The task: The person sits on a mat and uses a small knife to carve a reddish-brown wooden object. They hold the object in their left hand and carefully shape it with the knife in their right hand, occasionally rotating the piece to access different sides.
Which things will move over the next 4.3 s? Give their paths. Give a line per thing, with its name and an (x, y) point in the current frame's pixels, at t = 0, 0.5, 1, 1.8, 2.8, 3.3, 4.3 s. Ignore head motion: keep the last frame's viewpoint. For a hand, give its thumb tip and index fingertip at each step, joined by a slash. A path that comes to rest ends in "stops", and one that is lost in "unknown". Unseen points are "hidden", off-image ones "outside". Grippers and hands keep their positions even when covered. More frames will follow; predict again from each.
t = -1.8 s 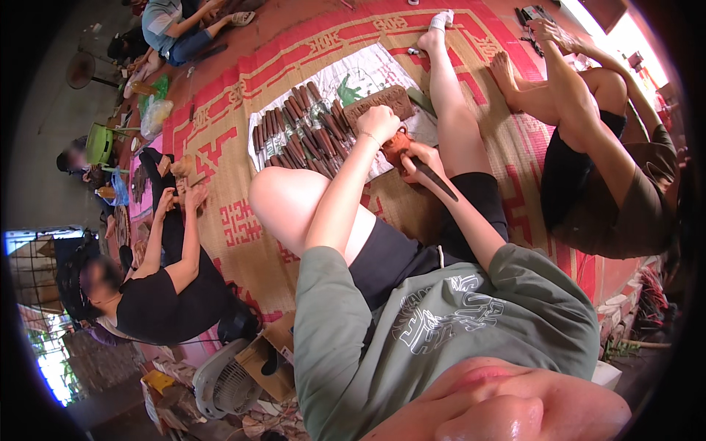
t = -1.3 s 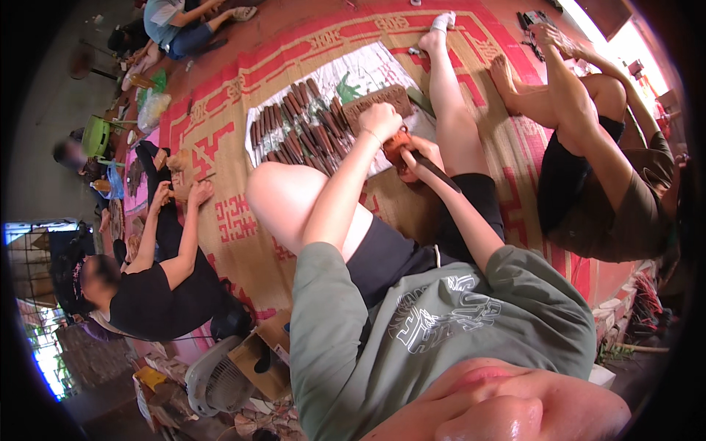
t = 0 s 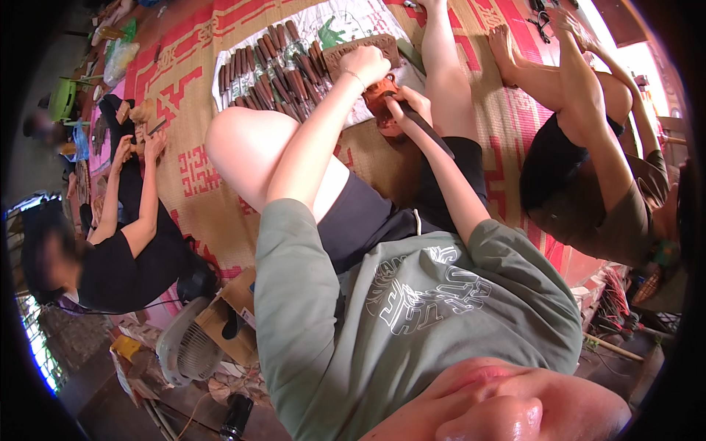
long dark carving knife: (425, 128) (431, 135) (433, 131) (433, 136) (446, 128) (464, 126) (449, 125)
left hand: (381, 62)/(379, 64) (385, 66)/(385, 67) (384, 66)/(384, 68) (383, 66)/(384, 67) (398, 64)/(390, 67) (390, 66)/(386, 61) (382, 54)/(369, 58)
right hand: (390, 101)/(399, 102) (394, 106)/(403, 109) (397, 102)/(406, 107) (397, 106)/(406, 110) (411, 100)/(419, 105) (427, 98)/(434, 104) (411, 106)/(416, 111)

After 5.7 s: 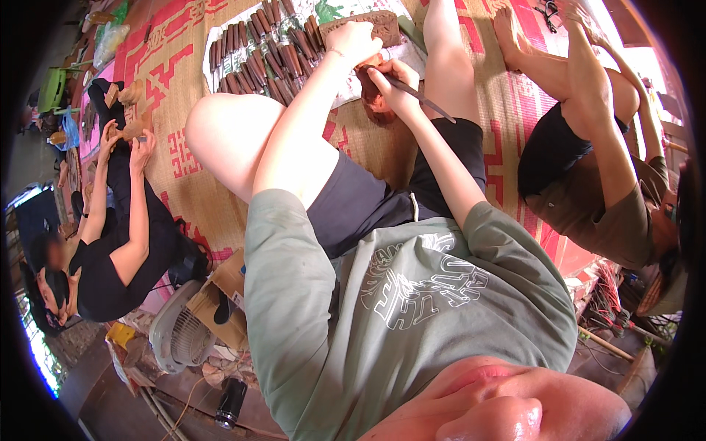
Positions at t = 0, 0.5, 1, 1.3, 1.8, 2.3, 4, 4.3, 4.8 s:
long dark carving knife: (418, 96) (423, 101) (426, 96) (426, 102) (428, 101) (431, 105) (425, 109) (421, 118) (413, 118)
left hand: (377, 38)/(364, 38) (378, 40)/(367, 37) (379, 41)/(366, 42) (381, 40)/(367, 42) (379, 40)/(366, 39) (379, 42)/(369, 41) (386, 48)/(373, 46) (386, 49)/(372, 46) (392, 53)/(374, 47)
right hand: (370, 71)/(379, 74) (376, 76)/(387, 81) (381, 76)/(390, 81) (380, 78)/(389, 82) (386, 75)/(393, 80) (389, 80)/(394, 83) (383, 85)/(391, 87) stops

